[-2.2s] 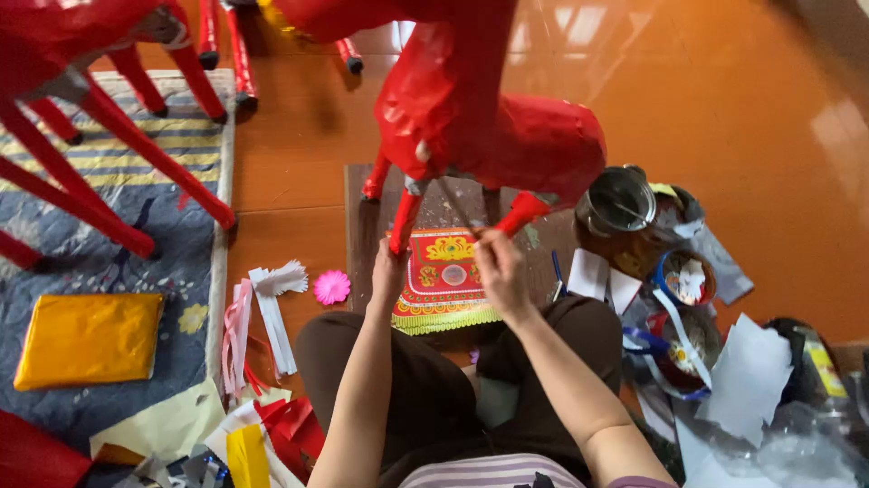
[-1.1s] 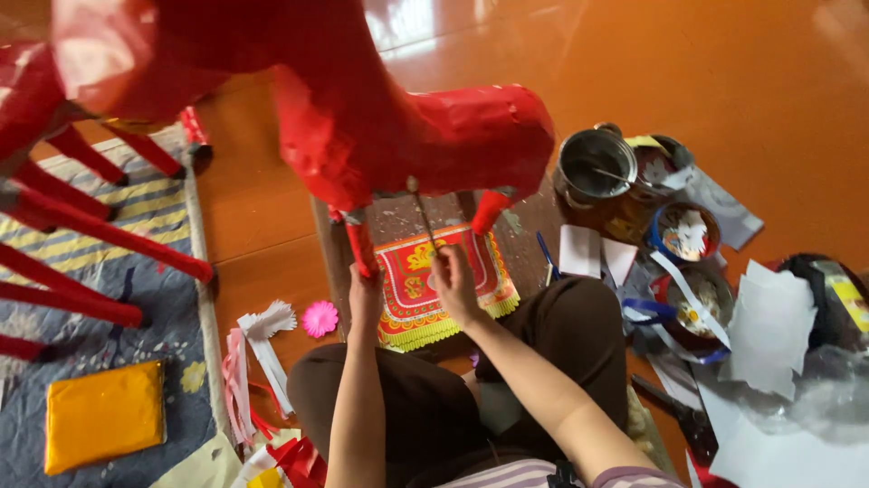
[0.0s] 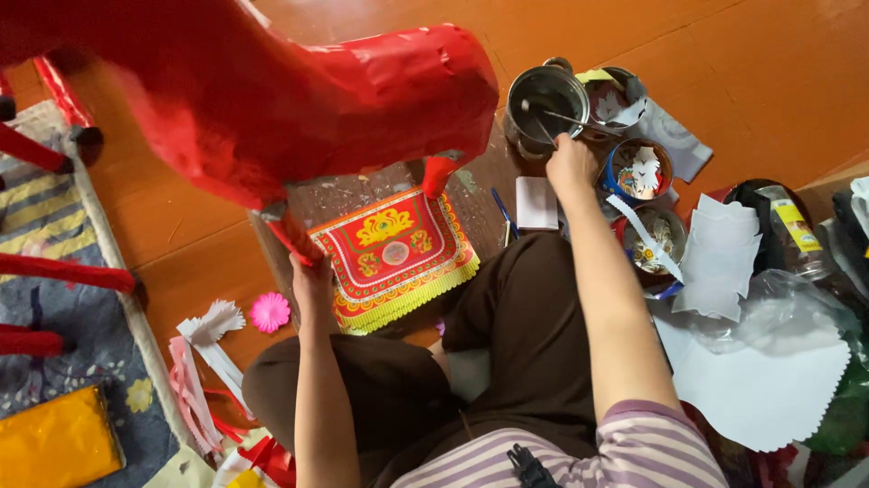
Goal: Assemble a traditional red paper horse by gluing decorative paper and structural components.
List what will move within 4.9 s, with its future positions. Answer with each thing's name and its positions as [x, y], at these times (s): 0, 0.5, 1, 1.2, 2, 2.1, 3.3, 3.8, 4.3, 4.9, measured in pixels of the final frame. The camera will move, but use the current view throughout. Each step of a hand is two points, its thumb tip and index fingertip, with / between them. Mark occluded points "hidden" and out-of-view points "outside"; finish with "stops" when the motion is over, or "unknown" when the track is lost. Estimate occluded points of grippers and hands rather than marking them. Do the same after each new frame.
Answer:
large red paper horse: [292, 115] [298, 114] [331, 132] stops
thin glue brush: [542, 125] [524, 139] [514, 153] [506, 204] [402, 279] [373, 247] hidden hidden [507, 170] [513, 173]
bunch of white paper strips: [225, 371] [225, 371] [225, 371] [225, 371] [225, 371] [225, 371] [225, 371] [225, 371] [225, 371] [199, 357]
white serrated paper cutout: [215, 323] [215, 323] [215, 323] [215, 323] [215, 323] [215, 323] [215, 323] [215, 323] [210, 327] [228, 276]
left hand: [328, 254]/[310, 257] [328, 257]/[285, 249] [371, 316]/[362, 297] [376, 314]/[367, 298] [375, 316]/[368, 309] [372, 314]/[366, 309] [256, 314]/[257, 311] [237, 320]/[231, 320] [232, 308]/[205, 306] [209, 336]/[186, 348]
right hand: [556, 153]/[555, 146] [534, 175]/[535, 167] [525, 192]/[518, 188] [510, 250]/[501, 241] [440, 299]/[421, 285] [393, 263]/[409, 264] unknown

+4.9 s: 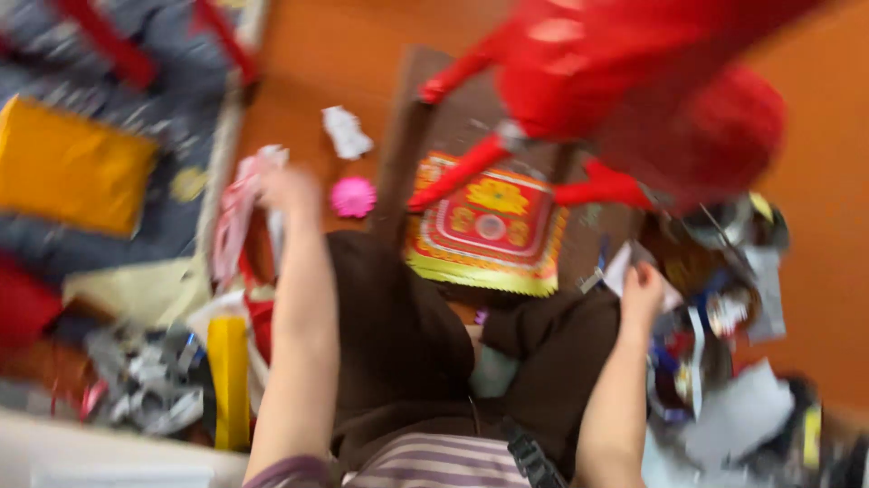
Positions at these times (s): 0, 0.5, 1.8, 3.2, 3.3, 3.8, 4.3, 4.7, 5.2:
thin glue brush: [643, 229] [648, 232] [707, 203] stops
bunch of white paper strips: [274, 183] [299, 178] [452, 272] [460, 380] [459, 382] [452, 370] [296, 316] [265, 267] [295, 235]
narrow white paper strip: hidden hidden hidden hidden hidden hidden [443, 421] [459, 381] [509, 356]
left hand: [302, 173]/[274, 168] [308, 194]/[288, 190] [470, 259]/[469, 247] [469, 369]/[475, 365] [481, 376]/[482, 369] [475, 362]/[468, 363] [238, 304]/[266, 289] [269, 247]/[267, 249] [315, 221]/[307, 220]
right hand: [632, 268]/[642, 262] [631, 261]/[642, 262] [666, 194]/[680, 180] [492, 372]/[491, 363] [489, 373]/[489, 356] [476, 357]/[479, 348] [530, 471]/[517, 462] [526, 360]/[515, 345] [544, 331]/[546, 333]

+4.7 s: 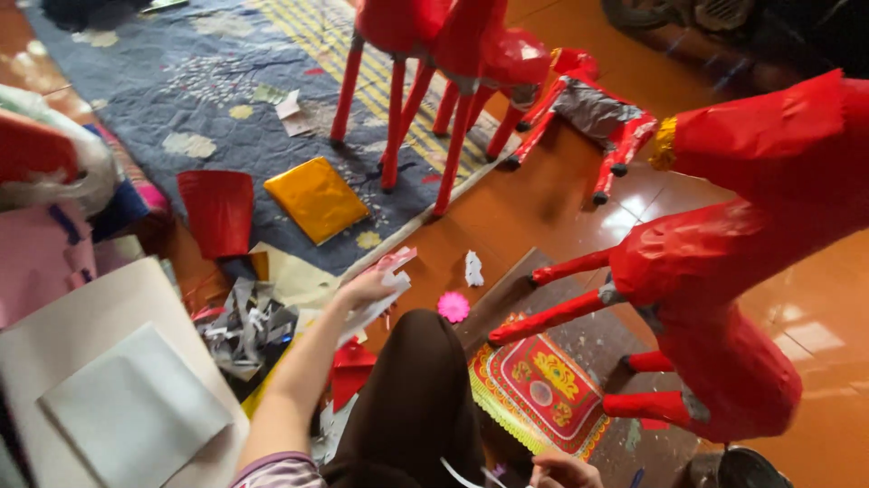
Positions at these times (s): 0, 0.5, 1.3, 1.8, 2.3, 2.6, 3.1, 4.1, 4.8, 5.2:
bunch of white paper strips: [373, 305] [394, 304] stops
narrow white paper strip: [464, 476] [531, 456] [722, 250] [722, 239] [719, 235] [717, 236] [691, 249] stops
left hand: [394, 290]/[388, 293] [421, 300]/[415, 297] [804, 190]/[837, 87] [819, 176]/[856, 85] [816, 176]/[844, 100] [813, 177]/[846, 103] [581, 232]/[590, 208] [473, 335]/[471, 330] [460, 327]/[458, 328] [470, 330]/[464, 327]
right hand: [537, 478]/[534, 458] [570, 438]/[572, 438] [809, 196]/outside [833, 195]/outside [834, 198]/outside [824, 199]/outside [610, 428]/[620, 415] outside outside outside

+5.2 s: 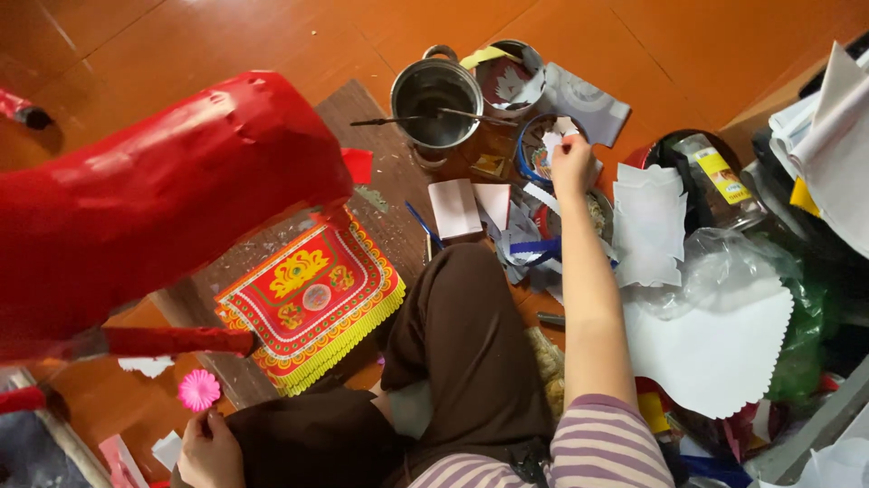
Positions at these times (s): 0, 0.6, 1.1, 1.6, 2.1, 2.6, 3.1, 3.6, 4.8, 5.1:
white-backed patterned paper ornament: [555, 141] [549, 149] [563, 145] [514, 149] [458, 154] [395, 159] [272, 448] outside hidden hidden
left hand: [211, 411]/[210, 413] [206, 412]/[207, 410] [206, 414]/[207, 411] [207, 413]/[209, 409] [209, 409]/[209, 406] [203, 420]/[208, 417] [265, 446]/[201, 464] outside unknown
right hand: [560, 147]/[558, 146] [563, 141]/[564, 133] [576, 136]/[572, 133] [426, 121]/[425, 127] [398, 124]/[400, 128] [405, 160]/[391, 142] [277, 446]/[247, 412] outside unknown

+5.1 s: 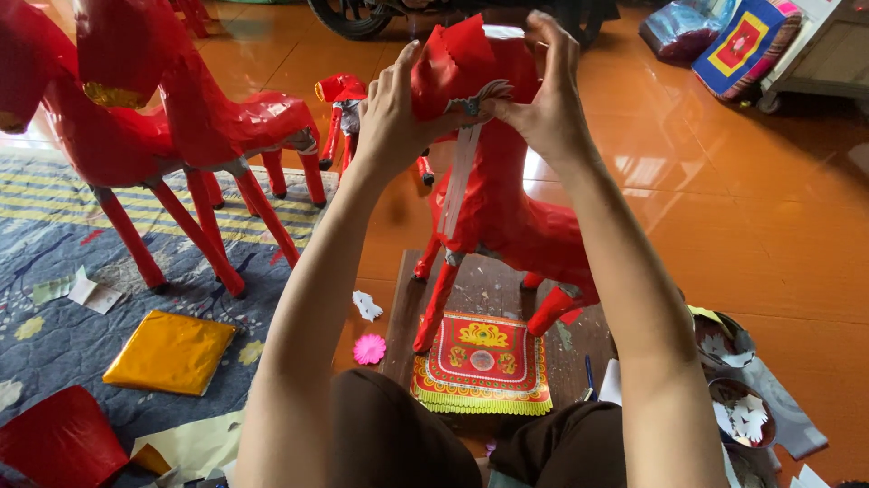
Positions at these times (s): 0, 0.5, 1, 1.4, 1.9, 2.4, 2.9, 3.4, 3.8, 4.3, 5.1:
thin glue brush: [623, 291] [623, 291] [623, 291] [623, 291] [623, 291] [623, 291] [623, 291] [623, 291] [616, 282] [632, 312] [625, 309]
yellow paper strip with white back: outside outside outside outside outside [236, 460] [458, 401] [474, 383] [465, 369] [467, 360] [460, 368]
left hand: [466, 118]/[417, 45] [458, 115]/[411, 44] [270, 309]/[253, 295] [231, 471]/[222, 463] outside [230, 481]/[219, 456] [458, 387]/[465, 368] [472, 394]/[457, 386] [462, 383]/[461, 379] [474, 373]/[457, 361] [461, 396]/[455, 373]
right hand: [479, 104]/[534, 28] [508, 98]/[539, 32] [541, 350]/[538, 339] [569, 382]/[572, 378] [556, 381]/[558, 372] [557, 373]/[557, 369] [494, 365]/[491, 359] [540, 345]/[551, 340] [620, 291]/[625, 285] [612, 341]/[618, 333] [618, 344]/[613, 339]

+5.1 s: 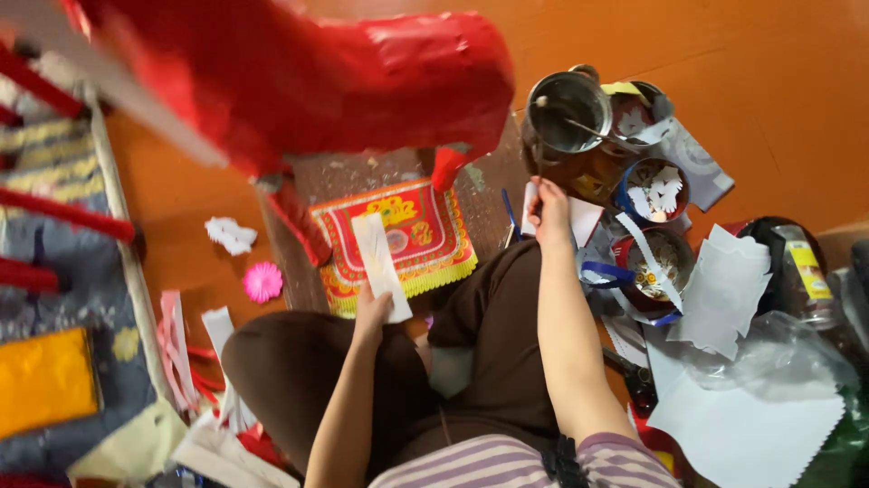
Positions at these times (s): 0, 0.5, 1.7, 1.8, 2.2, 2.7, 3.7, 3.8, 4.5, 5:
thin glue brush: [540, 142] [394, 289] [368, 311] [369, 318] [382, 346] [329, 298] [347, 323] [351, 330] [554, 146] [523, 138]
yellow paper strip with white back: [380, 267] [377, 252] [373, 251] [371, 252] [369, 254] [368, 254] [372, 251] [373, 251] [369, 263] [333, 289]
left hand: [391, 296]/[377, 273] [397, 279]/[380, 267] [391, 294]/[381, 276] [389, 295]/[380, 275] [387, 295]/[378, 274] [398, 287]/[379, 276] [367, 282]/[371, 278] [366, 280]/[371, 278] [378, 300]/[376, 271] [330, 302]/[312, 275]
right hand: [539, 184]/[533, 178] [444, 298]/[436, 283] [435, 321]/[422, 310] [437, 332]/[424, 320] [445, 358]/[431, 346] [397, 305]/[383, 293] [416, 339]/[404, 326] [421, 348]/[407, 335] [561, 189]/[565, 159] [350, 298]/[342, 302]

